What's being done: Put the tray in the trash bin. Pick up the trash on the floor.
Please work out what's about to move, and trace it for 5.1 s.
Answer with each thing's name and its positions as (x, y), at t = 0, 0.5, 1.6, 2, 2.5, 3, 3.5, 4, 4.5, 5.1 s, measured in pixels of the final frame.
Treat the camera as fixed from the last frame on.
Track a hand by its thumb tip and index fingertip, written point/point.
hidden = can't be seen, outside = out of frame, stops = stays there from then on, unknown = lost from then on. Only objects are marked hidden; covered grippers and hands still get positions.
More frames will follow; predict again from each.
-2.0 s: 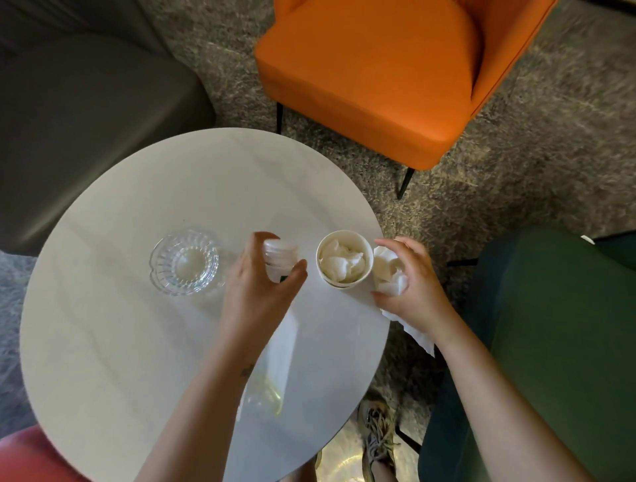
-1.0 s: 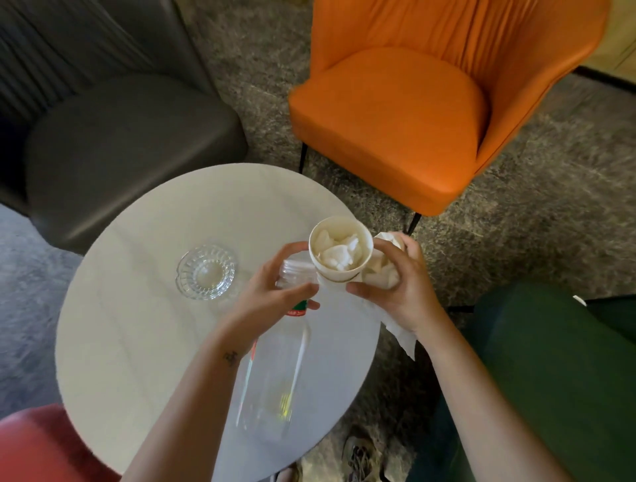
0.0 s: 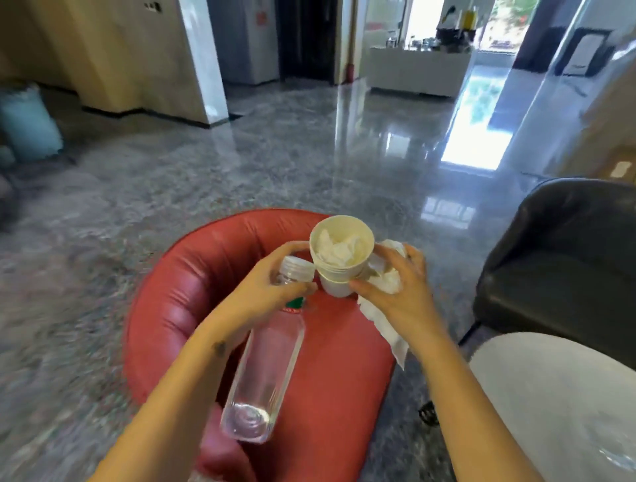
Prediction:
clear plastic bottle: (266, 358) outside outside outside outside outside outside outside outside outside
stack of paper cups stuffed with tissue: (341, 253) outside outside outside outside outside outside outside outside outside
bunch of white tissues: (384, 290) outside outside outside outside outside outside outside outside outside
left hand: (317, 293)/(322, 251) outside outside outside outside outside outside outside outside outside
right hand: (346, 283)/(365, 248) outside outside outside outside outside outside outside outside outside

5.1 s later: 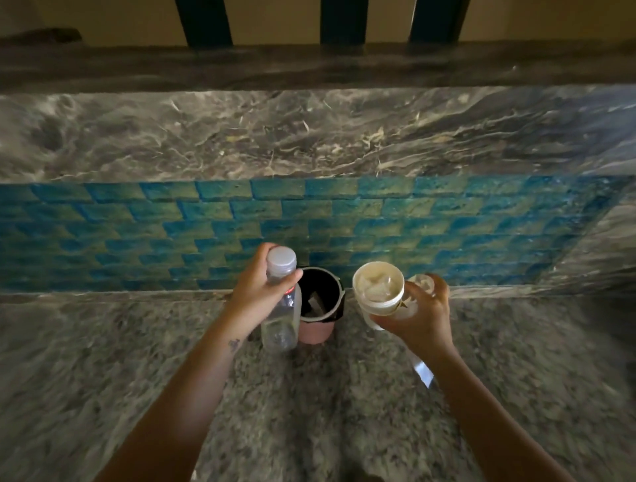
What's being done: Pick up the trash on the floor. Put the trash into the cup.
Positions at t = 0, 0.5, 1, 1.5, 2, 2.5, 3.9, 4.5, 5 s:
clear plastic bottle: (281, 308) (304, 249) (304, 276) hidden hidden hidden hidden hidden hidden
stack of paper cups stuffed with tissue: (378, 291) (331, 249) (316, 274) (304, 267) hidden hidden hidden hidden hidden
bunch of white tissues: (412, 301) (347, 251) (329, 275) (326, 269) (319, 265) (322, 273) hidden hidden hidden
left hand: (303, 271)/(290, 255) (307, 249)/(301, 239) (310, 277)/(300, 268) (313, 267)/(296, 264) (314, 258)/(311, 258) (301, 261)/(295, 261) (93, 203)/(64, 204) unknown
right hand: (370, 321)/(393, 296) (329, 260)/(338, 247) (314, 281)/(322, 273) (317, 275)/(321, 262) (311, 271)/(320, 255) (313, 266)/(324, 260) (99, 192)/(85, 195) unknown

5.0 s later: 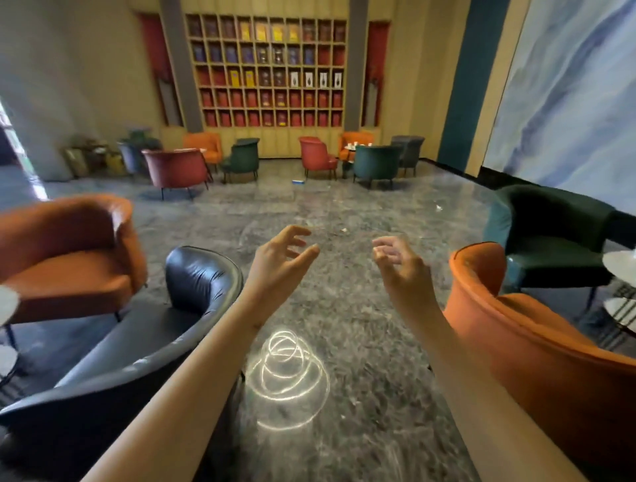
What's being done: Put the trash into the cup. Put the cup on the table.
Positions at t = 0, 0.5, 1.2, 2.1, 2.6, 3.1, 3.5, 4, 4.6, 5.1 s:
left hand: (317, 246)/(315, 234) (310, 212)/(305, 209) (300, 176)/(297, 175) (290, 144)/(289, 144) (297, 137)/(295, 137) (301, 135)/(300, 135) (300, 131)/(299, 131) (296, 129)/(295, 130) (287, 129)/(286, 130) (285, 141)/(285, 140)
right hand: (377, 250)/(371, 245) (340, 204)/(341, 204) (318, 173)/(319, 173) (299, 144)/(300, 145) (303, 138)/(304, 139) (307, 135)/(308, 136) (306, 131)/(306, 132) (301, 130)/(302, 130) (292, 130)/(293, 131) (291, 141)/(292, 142)

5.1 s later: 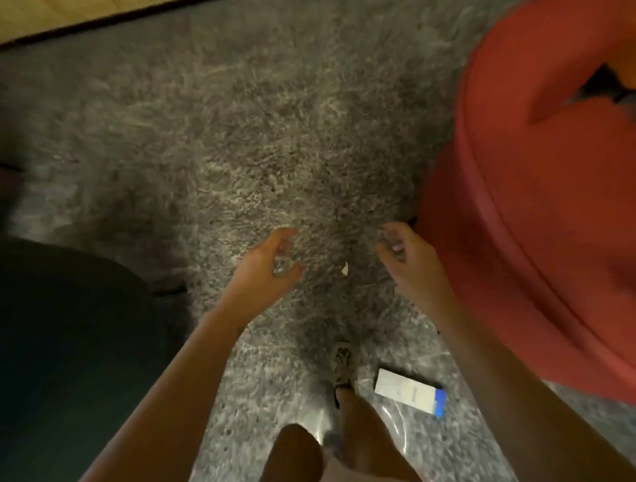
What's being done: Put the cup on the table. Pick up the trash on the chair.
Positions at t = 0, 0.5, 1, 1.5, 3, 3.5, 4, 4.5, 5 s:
small pointed paper scrap: (345, 269) (345, 269) (344, 267) (330, 267) (410, 393) (475, 437) hidden hidden hidden
white and blue Anker box: (409, 393) (409, 393) (409, 393) (409, 393) (404, 390) (462, 455) outside outside outside
left hand: (302, 264)/(296, 232) (322, 245)/(322, 233) (328, 262)/(328, 253) (332, 272)/(336, 259) (411, 390)/(416, 392) (473, 436)/(478, 429) outside outside outside
right hand: (374, 243)/(381, 225) (348, 248)/(355, 239) (344, 266)/(345, 263) (332, 271)/(338, 263) (414, 402)/(426, 376) (473, 470)/(492, 450) outside outside outside

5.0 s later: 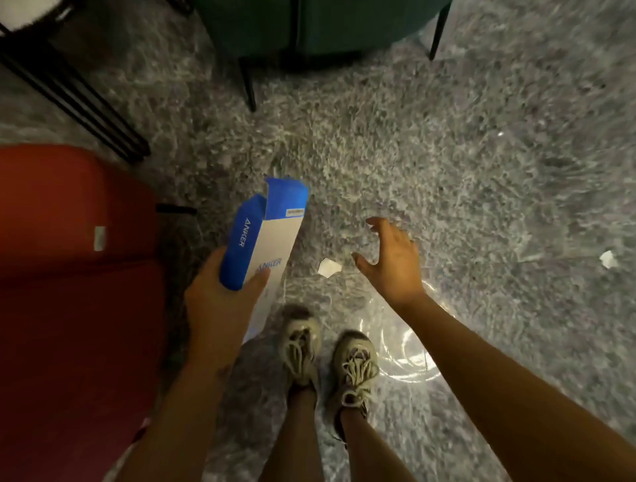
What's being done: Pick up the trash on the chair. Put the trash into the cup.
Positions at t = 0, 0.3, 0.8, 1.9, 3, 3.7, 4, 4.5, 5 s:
white and blue Anker box: (266, 253) (282, 243) (280, 253) hidden hidden hidden outside outside outside
flat white paper scrap: (329, 267) (329, 267) (324, 261) hidden hidden hidden outside outside outside
left hand: (267, 270)/(245, 246) (281, 258)/(265, 249) (279, 263)/(265, 256) unknown
right hand: (352, 254)/(366, 222) (325, 269)/(335, 247) (327, 258)/(327, 258) unknown

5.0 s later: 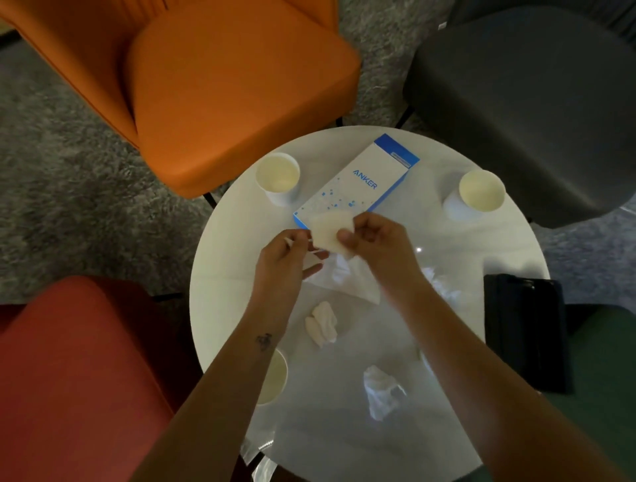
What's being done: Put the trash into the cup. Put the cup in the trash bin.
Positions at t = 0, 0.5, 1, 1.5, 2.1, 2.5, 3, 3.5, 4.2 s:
flat white paper scrap: (331, 231) (332, 296) (317, 326) (325, 312) hidden hidden hidden hidden hidden
small crumpled tissue: (321, 324) (321, 324) (318, 316) (333, 301) hidden hidden hidden hidden hidden
white paper cup: (271, 377) (271, 377) (271, 377) (294, 340) (340, 326) (333, 322) (335, 321) (323, 318) (310, 317)
crumpled tissue ball: (437, 284) (437, 284) (437, 284) (437, 284) (437, 284) (410, 283) (404, 286) (335, 309) (312, 313)
large wrinkled white tissue: (348, 275) (348, 275) (348, 275) (348, 275) (348, 275) (348, 275) (348, 275) (348, 275) (332, 273)
left hand: (302, 234)/(320, 233) (306, 261)/(321, 265) (306, 397)/(283, 325) (308, 364)/(283, 311) (355, 351)/(329, 288) (349, 345)/(324, 287) (352, 343)/(326, 284) (345, 338)/(309, 277) (331, 337)/(292, 275)
right hand: (335, 235)/(345, 233) (321, 301)/(334, 298) (307, 335)/(316, 305) (317, 321)/(334, 307) (402, 295)/(410, 273) (412, 295)/(420, 276) (414, 289)/(411, 277) (306, 318)/(319, 292) (359, 289)/(357, 270)

